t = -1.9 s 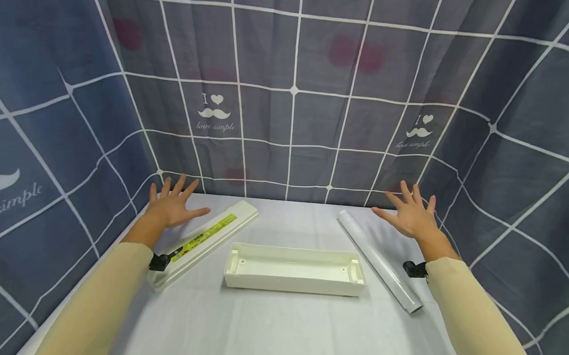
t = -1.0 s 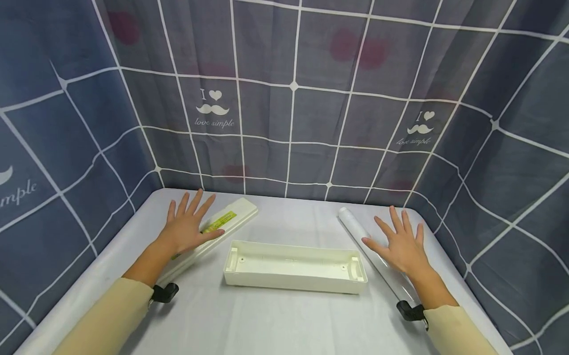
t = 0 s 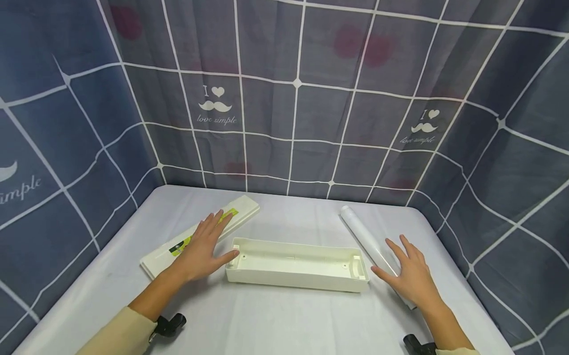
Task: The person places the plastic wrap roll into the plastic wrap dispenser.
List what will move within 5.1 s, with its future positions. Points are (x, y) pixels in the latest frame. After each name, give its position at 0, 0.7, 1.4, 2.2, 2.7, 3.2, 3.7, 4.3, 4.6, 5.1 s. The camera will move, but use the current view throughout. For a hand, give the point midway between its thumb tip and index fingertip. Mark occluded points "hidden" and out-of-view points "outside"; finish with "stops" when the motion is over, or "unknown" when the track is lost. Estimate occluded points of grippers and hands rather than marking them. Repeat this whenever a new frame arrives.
white plastic wrap roll: (375, 252) (375, 252) (375, 252) (376, 252) (375, 252) (376, 252) (376, 252) (372, 243) (369, 238) (362, 233)
left hand: (232, 235) (238, 246) (238, 256) stops
right hand: (380, 257) (388, 265) (392, 271) (393, 272) (392, 271) (392, 271) (391, 270) (389, 263) (388, 259) (382, 254)

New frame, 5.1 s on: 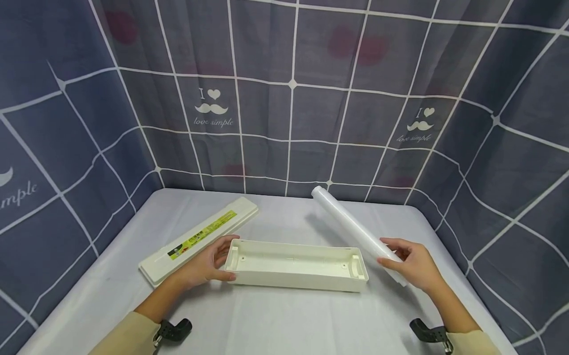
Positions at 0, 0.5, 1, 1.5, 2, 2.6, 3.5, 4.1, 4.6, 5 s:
white plastic wrap roll: (359, 232) (347, 232) (336, 235) (324, 238) (313, 245) (303, 249) (295, 256) stops
right hand: (380, 253) (371, 253) (363, 255) (356, 258) (350, 258) (341, 259) (332, 263) stops

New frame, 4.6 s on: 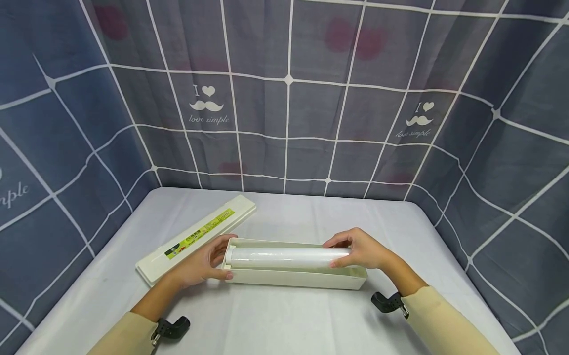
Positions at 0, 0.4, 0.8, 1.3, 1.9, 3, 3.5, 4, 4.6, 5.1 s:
right hand: (326, 261) (326, 261) (326, 262) (326, 264) (326, 266) (332, 260) (344, 255) (355, 253) (356, 255) (352, 263)

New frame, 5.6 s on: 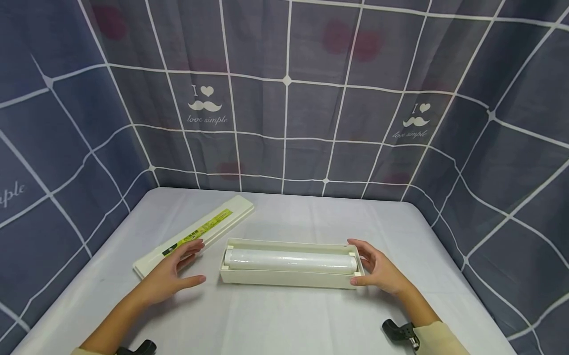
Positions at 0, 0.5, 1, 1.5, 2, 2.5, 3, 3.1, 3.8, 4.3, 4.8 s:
left hand: (201, 262) (187, 265) (171, 265) (159, 268) (152, 266) stops

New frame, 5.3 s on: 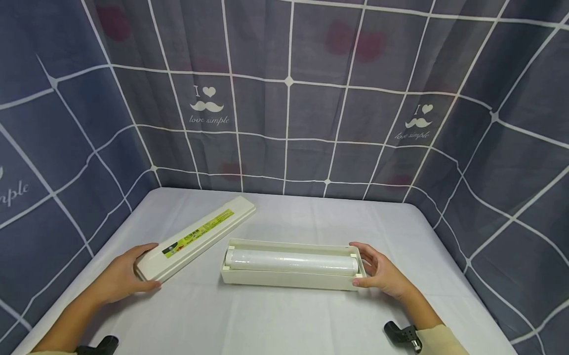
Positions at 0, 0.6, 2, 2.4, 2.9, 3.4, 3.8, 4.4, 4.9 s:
cream dispenser lid with green label: (198, 235) (200, 234) (206, 223) (218, 218) (234, 214) (252, 214) (264, 216) (277, 227) (283, 232)
left hand: (151, 266) (152, 266) (159, 255) (171, 248) (186, 239) (200, 236) (210, 236) (222, 242) (227, 245)

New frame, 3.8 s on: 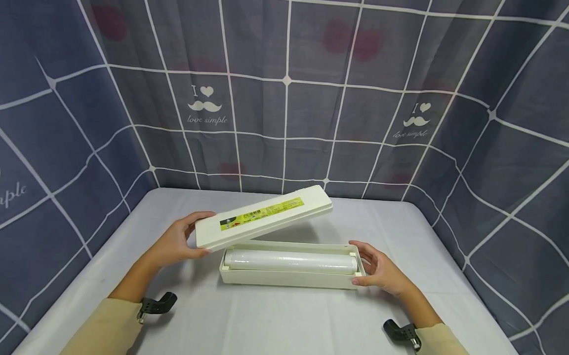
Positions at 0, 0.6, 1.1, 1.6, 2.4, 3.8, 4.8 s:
cream dispenser lid with green label: (263, 216) (276, 227) (282, 232) (288, 238) (292, 242) (295, 245) (294, 248)
left hand: (209, 236) (221, 242) (226, 245) (231, 247) stops
right hand: (351, 264) (351, 264) (353, 258) (354, 244) (351, 241) (350, 252) (348, 254)

